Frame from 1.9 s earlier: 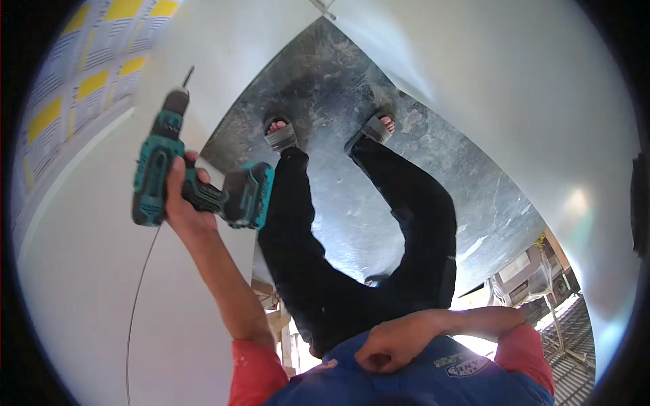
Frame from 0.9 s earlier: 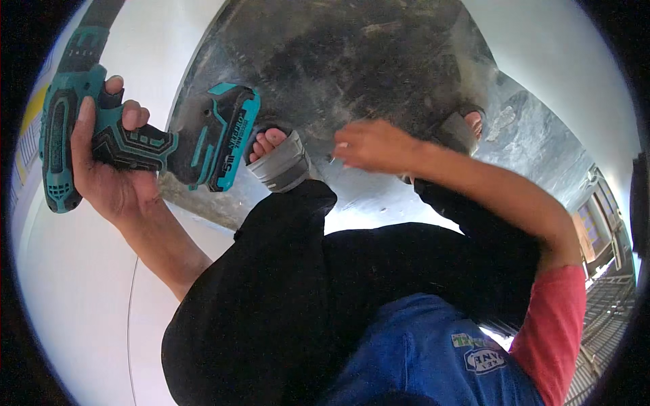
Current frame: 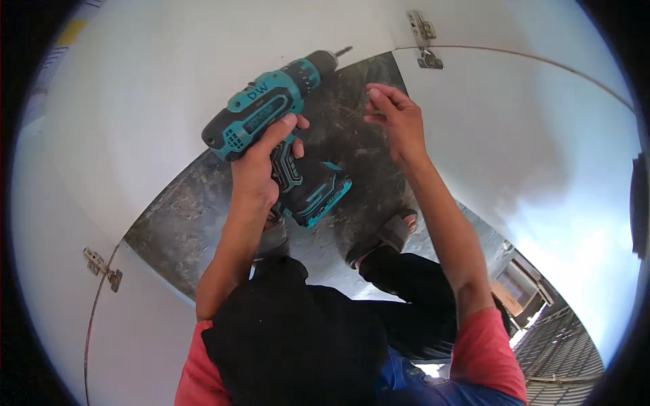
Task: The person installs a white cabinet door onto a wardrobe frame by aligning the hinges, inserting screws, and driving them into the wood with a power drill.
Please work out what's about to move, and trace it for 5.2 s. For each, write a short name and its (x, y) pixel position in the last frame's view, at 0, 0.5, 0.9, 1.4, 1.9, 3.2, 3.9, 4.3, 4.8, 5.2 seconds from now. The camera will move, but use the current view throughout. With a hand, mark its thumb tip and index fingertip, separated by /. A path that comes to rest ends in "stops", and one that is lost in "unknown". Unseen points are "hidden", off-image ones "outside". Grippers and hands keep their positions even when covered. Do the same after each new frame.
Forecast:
teal and black cordless drill: (276, 132) (275, 113) (284, 105) (290, 95) (302, 87) (320, 67) (321, 66) (326, 78) (327, 81) (333, 75)
small metal screw: (368, 92) (384, 43) (400, 37) (402, 31) hidden hidden hidden hidden hidden hidden
left hand: (293, 112)/(291, 100) (294, 108)/(299, 94) (304, 100)/(311, 91) (309, 91)/(316, 83) (322, 82)/(327, 76) (342, 72)/(343, 65) (345, 74)/(346, 66) (348, 85)/(344, 76) (349, 88)/(343, 79) (351, 86)/(343, 71)
right hand: (375, 89)/(369, 86) (395, 45)/(384, 43) (408, 34)/(399, 32) (411, 32)/(400, 27) (411, 31)/(400, 24) (430, 32)/(419, 25) (426, 33)/(414, 23) (389, 95)/(385, 110) (383, 95)/(379, 101) (427, 41)/(408, 32)

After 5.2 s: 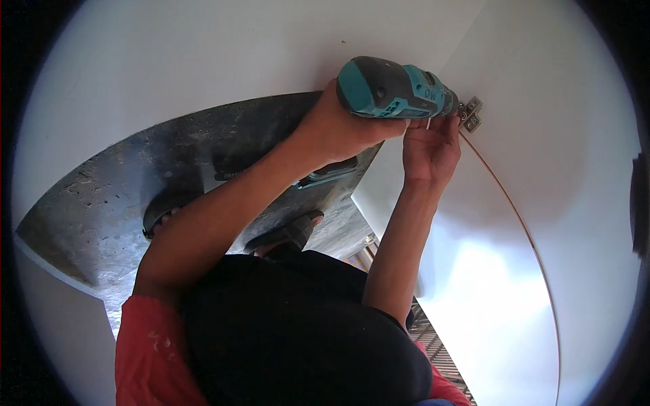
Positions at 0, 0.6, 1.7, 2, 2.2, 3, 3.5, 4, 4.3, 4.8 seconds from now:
small metal screw: (428, 124) hidden hidden hidden (440, 131) hidden hidden hidden hidden hidden
left hand: (404, 126)/(398, 96) (402, 125)/(396, 98) (400, 128)/(395, 96) (404, 129)/(398, 97) (402, 127)/(396, 96) (403, 132)/(397, 99) (403, 128)/(398, 103) (403, 125)/(399, 107) (405, 124)/(399, 110) (405, 120)/(396, 115)

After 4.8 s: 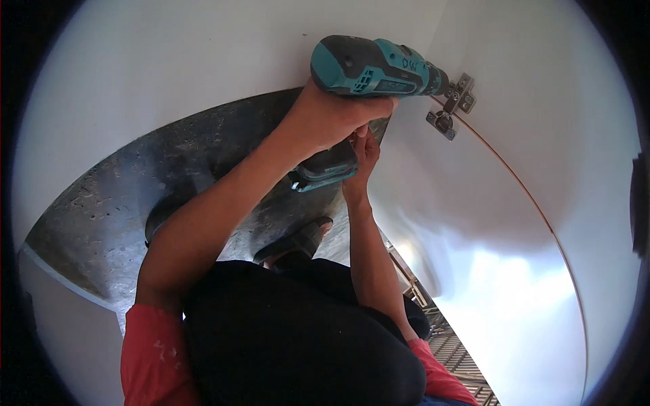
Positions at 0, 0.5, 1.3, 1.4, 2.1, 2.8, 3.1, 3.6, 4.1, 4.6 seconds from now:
teal and black cordless drill: (368, 75) (363, 80) (322, 77) (328, 80) (352, 89) (356, 92) (355, 92) (358, 91) (361, 91) (368, 86)
white cabinet door: (500, 252) (500, 252) (443, 203) (445, 207) (450, 209) (447, 202) stops
left hand: (395, 106)/(386, 103) (397, 89)/(394, 83) (352, 77)/(355, 46) (361, 82)/(365, 52) (380, 100)/(389, 75) (384, 102)/(391, 81) (383, 102)/(390, 81) unknown
right hand: (365, 124)/(346, 127) (364, 117)/(346, 128) (362, 193)/(365, 194) (356, 193)/(360, 195) (369, 193)/(372, 198) (371, 192)/(373, 198) (371, 192)/(374, 197) (371, 192)/(374, 196) (370, 193)/(374, 198) (363, 188)/(365, 186)

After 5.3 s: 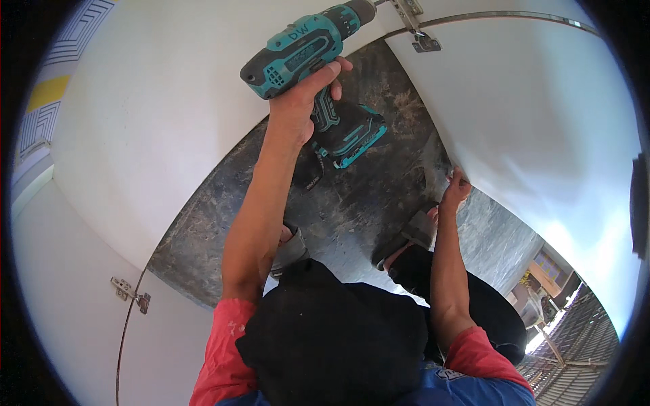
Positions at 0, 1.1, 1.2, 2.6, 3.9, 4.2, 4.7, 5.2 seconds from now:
teal and black cordless drill: (311, 71) (309, 70) (309, 70) (307, 65) (307, 79) (225, 133) hidden hidden
white cabinet door: (533, 132) (539, 134) (539, 134) (539, 132) (554, 122) (550, 106) hidden hidden
left hand: (339, 64)/(339, 51) (338, 62)/(337, 51) (338, 62)/(337, 51) (332, 53)/(332, 47) (331, 70)/(328, 63) (267, 134)/(254, 94) unknown
right hand: (457, 165)/(460, 163) (457, 164)/(460, 161) (457, 164)/(460, 161) (457, 162)/(460, 160) (451, 161)/(460, 160) (440, 157)/(458, 160) (401, 244)/(392, 211) unknown

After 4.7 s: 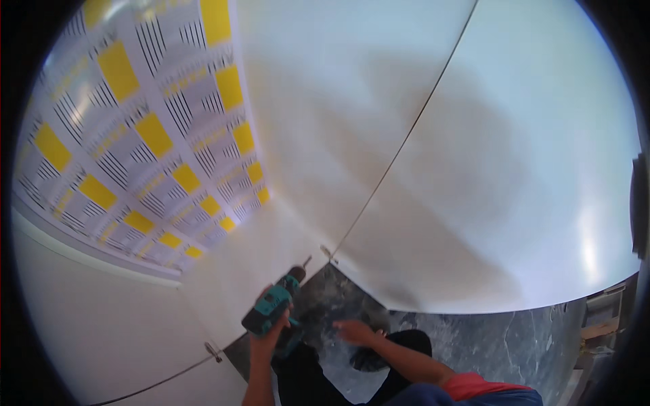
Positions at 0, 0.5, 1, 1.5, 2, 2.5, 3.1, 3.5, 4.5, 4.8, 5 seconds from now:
teal and black cordless drill: (274, 308) (238, 343) hidden hidden hidden hidden hidden hidden hidden hidden hidden
white cabinet door: (508, 178) (508, 178) (517, 173) (533, 190) (538, 192) (541, 193) (545, 192) (546, 192) (545, 199) (540, 195) (542, 196)
left hand: (287, 310)/(275, 290) (284, 356)/(277, 342) unknown
right hand: (338, 331)/(336, 321) outside/(528, 377) unknown

